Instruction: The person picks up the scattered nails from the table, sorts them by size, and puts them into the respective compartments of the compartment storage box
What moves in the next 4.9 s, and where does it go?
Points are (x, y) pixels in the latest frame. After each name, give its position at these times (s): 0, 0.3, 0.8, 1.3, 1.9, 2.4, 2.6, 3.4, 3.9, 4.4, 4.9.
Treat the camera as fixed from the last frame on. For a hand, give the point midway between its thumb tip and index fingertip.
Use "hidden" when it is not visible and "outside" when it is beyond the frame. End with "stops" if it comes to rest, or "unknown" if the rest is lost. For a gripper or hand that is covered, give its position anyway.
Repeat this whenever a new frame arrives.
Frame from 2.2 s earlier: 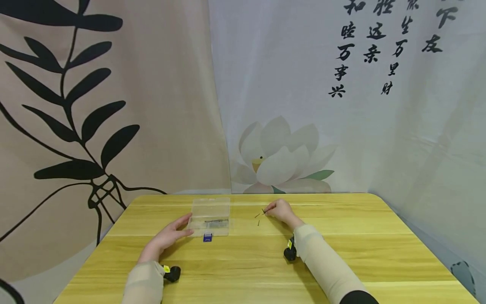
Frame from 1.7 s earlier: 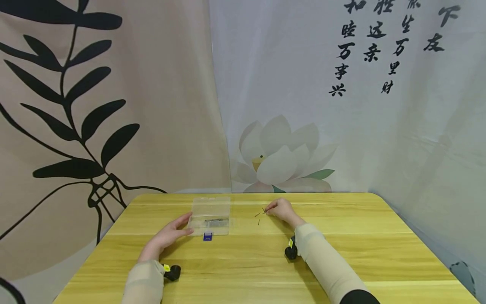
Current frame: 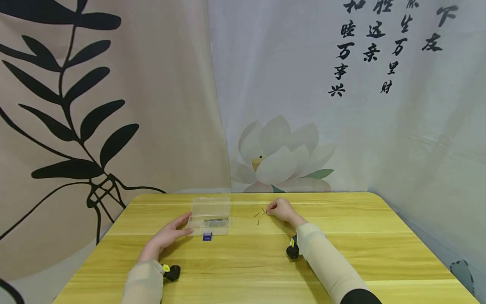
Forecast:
small dark metal nail: (267, 212) (267, 208) (269, 199) (265, 199) (246, 206) (232, 214) (227, 217) (222, 224) hidden hidden hidden
right hand: (262, 212) (264, 206) (265, 198) (260, 199) (242, 206) (228, 214) (224, 216) (218, 224) (221, 219) (239, 206) (258, 205)

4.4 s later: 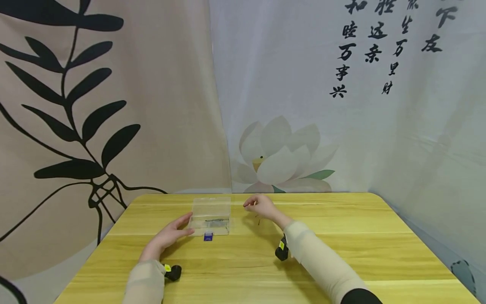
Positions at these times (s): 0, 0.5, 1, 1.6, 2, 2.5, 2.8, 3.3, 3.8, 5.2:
small dark metal nail: (264, 211) (264, 211) (264, 211) (264, 211) (263, 211) (262, 211) (262, 212) (265, 208) (260, 200) (226, 216)
right hand: (240, 207) (259, 205) (259, 211) (259, 211) (260, 212) (259, 211) (259, 212) (261, 208) (255, 200) (222, 216)

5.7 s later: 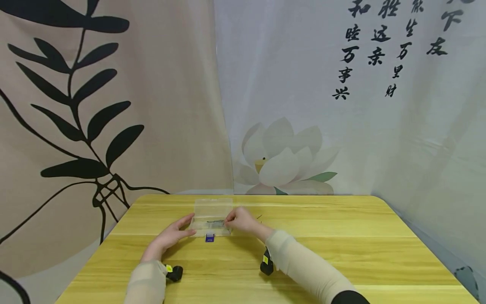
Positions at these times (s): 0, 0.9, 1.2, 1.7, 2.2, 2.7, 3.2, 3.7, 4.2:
right hand: (220, 225) (227, 218) (239, 211) (256, 209) (257, 213) (256, 215) (257, 215) (257, 216) (259, 209)

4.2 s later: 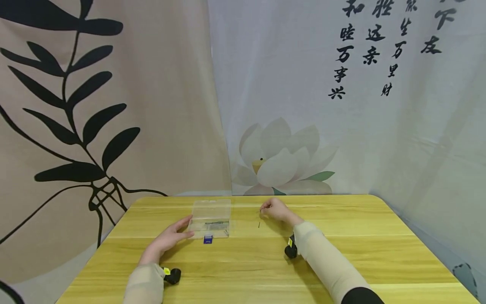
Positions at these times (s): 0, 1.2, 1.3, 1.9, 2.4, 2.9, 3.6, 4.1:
small dark metal nail: (260, 213) (242, 209) (240, 211) (228, 220) (223, 226) (222, 228) hidden hidden
right hand: (256, 211) (238, 209) (236, 210) (225, 219) (220, 225) (218, 228) (223, 220) (240, 214)

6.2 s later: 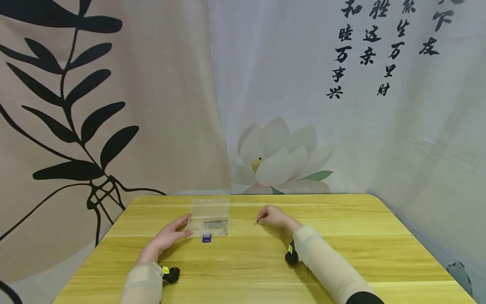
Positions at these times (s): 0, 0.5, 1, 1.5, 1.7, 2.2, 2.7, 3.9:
small dark metal nail: (256, 223) (257, 214) (257, 206) (247, 207) (244, 207) (236, 210) (229, 215) (220, 225)
right hand: (253, 221) (254, 212) (253, 205) (244, 205) (240, 206) (232, 209) (226, 213) (216, 225)

